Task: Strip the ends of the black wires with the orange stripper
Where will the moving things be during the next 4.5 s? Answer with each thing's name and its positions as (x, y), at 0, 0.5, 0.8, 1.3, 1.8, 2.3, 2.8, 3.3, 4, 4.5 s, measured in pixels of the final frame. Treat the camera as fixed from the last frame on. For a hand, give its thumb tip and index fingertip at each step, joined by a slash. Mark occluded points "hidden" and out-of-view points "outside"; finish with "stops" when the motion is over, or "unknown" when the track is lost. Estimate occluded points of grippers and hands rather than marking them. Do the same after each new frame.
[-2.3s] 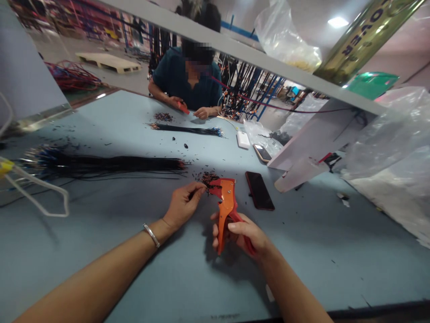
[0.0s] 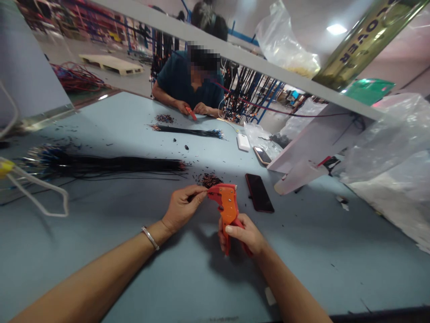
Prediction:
orange and red wire stripper: (228, 210) (228, 209) (228, 210) (227, 209) (227, 208) (239, 200) (235, 200) (218, 208) (214, 197) (214, 197)
left hand: (206, 193)/(209, 195) (206, 193)/(209, 195) (206, 193)/(209, 196) (204, 194)/(209, 195) (205, 193)/(210, 195) (203, 189)/(205, 193) (206, 192)/(206, 196) (218, 206)/(218, 207) (212, 197)/(213, 198) (214, 194)/(214, 196)
right hand: (225, 229)/(222, 233) (225, 229)/(221, 232) (225, 229)/(221, 233) (223, 227)/(223, 233) (222, 226)/(225, 235) (234, 215)/(230, 219) (227, 220)/(227, 217) (222, 218)/(222, 203) (219, 211)/(219, 196) (218, 208)/(220, 206)

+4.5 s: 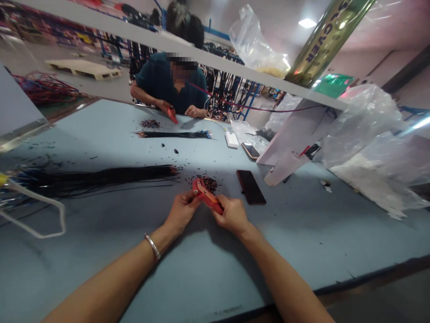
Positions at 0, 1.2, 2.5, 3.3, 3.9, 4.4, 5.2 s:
orange and red wire stripper: (209, 197) (224, 203) (222, 205) stops
left hand: (208, 195)/(208, 197) (199, 191)/(199, 195) (197, 192)/(199, 195) stops
right hand: (213, 208)/(215, 206) (225, 223)/(215, 220) (224, 226)/(214, 224) (222, 228)/(214, 226) (218, 227)/(217, 229) (215, 226)/(218, 231) (214, 224)/(220, 232)

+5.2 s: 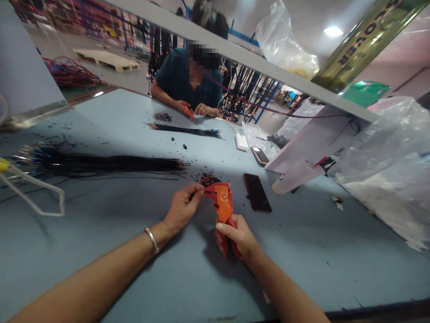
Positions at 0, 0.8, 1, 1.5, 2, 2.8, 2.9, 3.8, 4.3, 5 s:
orange and red wire stripper: (224, 207) (228, 204) (228, 203) (233, 201) (235, 200) (228, 205) (223, 209) (217, 207) (215, 200) (214, 196)
thin black wire: (193, 195) (195, 195) (195, 194) (193, 191) (192, 192) (193, 193) (193, 194) (197, 203) (195, 201) (195, 197)
left hand: (203, 190)/(204, 196) (204, 191)/(206, 195) (203, 190)/(205, 195) (202, 189)/(202, 193) (201, 188)/(204, 190) (203, 190)/(204, 193) (205, 191)/(206, 195) (214, 204)/(216, 204) (213, 200)/(216, 201) (214, 194)/(214, 197)
right hand: (216, 225)/(221, 233) (222, 222)/(226, 229) (225, 219)/(227, 226) (229, 216)/(222, 215) (230, 218)/(224, 213) (223, 225)/(223, 216) (222, 225)/(221, 211) (222, 217)/(222, 201) (220, 212)/(220, 201) (218, 208)/(219, 199)

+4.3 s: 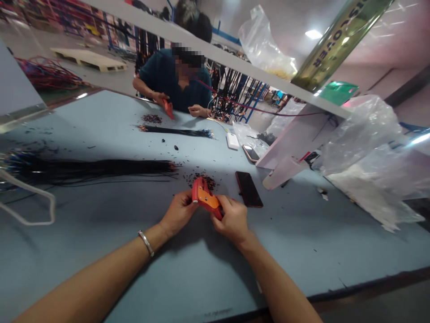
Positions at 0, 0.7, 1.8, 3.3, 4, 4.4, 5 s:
orange and red wire stripper: (208, 199) (207, 196) (206, 195) (238, 191) (227, 198) (213, 212) (218, 203)
thin black wire: (188, 202) (188, 197) (188, 197) (183, 189) (182, 186) (180, 186) (188, 191)
left hand: (206, 199)/(208, 200) (206, 193)/(207, 196) (205, 194)/(206, 197) (194, 185)/(194, 185) (190, 182)/(190, 180) (186, 183)/(189, 181) (199, 189)/(200, 185)
right hand: (213, 211)/(213, 201) (211, 208)/(212, 199) (212, 207)/(213, 205) (240, 200)/(227, 196) (228, 211)/(216, 209) (216, 219)/(204, 227) (217, 222)/(209, 218)

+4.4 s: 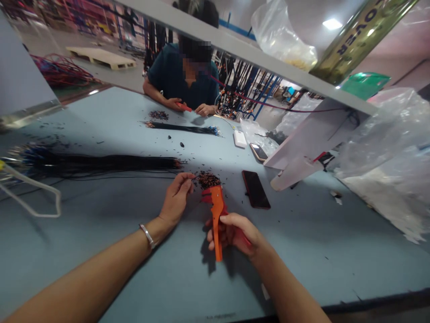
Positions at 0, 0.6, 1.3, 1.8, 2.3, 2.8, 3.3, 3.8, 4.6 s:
orange and red wire stripper: (218, 212) (223, 203) (225, 203) (226, 206) (227, 209) (229, 208) (229, 209) (229, 208) (226, 206)
thin black wire: (184, 183) (192, 189) (191, 191) stops
left hand: (191, 181)/(194, 178) (203, 187)/(205, 184) (204, 190)/(206, 192) (204, 191)/(207, 195) (206, 194)/(210, 197) (208, 195)/(210, 198) (207, 196)/(209, 200) (207, 195)/(210, 198) (205, 193)/(209, 195)
right hand: (221, 219)/(208, 227) (221, 223)/(213, 217) (227, 226)/(214, 219) (224, 231)/(217, 226) (225, 235)/(220, 228) (229, 234)/(221, 225) (229, 234)/(221, 226) (226, 233)/(227, 231) (220, 227)/(225, 230)

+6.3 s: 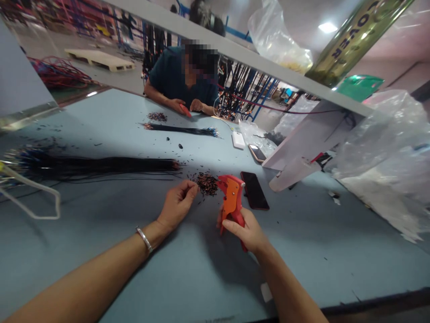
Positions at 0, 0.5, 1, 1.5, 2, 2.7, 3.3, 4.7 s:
orange and red wire stripper: (232, 200) (211, 216) (212, 212) (213, 210) (213, 211) (214, 209) (215, 208) (212, 196)
thin black wire: (187, 191) (190, 198) (191, 206) (192, 206) (191, 206) (192, 206) (194, 206) (195, 198)
left hand: (199, 187)/(197, 194) (206, 198)/(203, 199) (213, 213)/(210, 210) (214, 210)/(215, 210) (214, 212)/(215, 212) (214, 211)/(217, 209) (217, 212)/(220, 210) (210, 197)/(213, 198)
right hand: (222, 221)/(221, 216) (223, 223)/(218, 205) (225, 219)/(221, 201) (225, 218)/(222, 200) (227, 221)/(221, 201) (224, 219)/(221, 201) (224, 220)/(221, 205) (219, 208)/(221, 207)

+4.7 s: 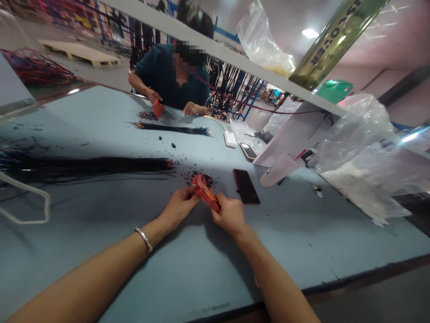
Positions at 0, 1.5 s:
orange and red wire stripper: (206, 194) (236, 195)
left hand: (205, 194)/(207, 195) (196, 186)/(195, 193)
right hand: (213, 205)/(215, 204) (240, 219)/(222, 208)

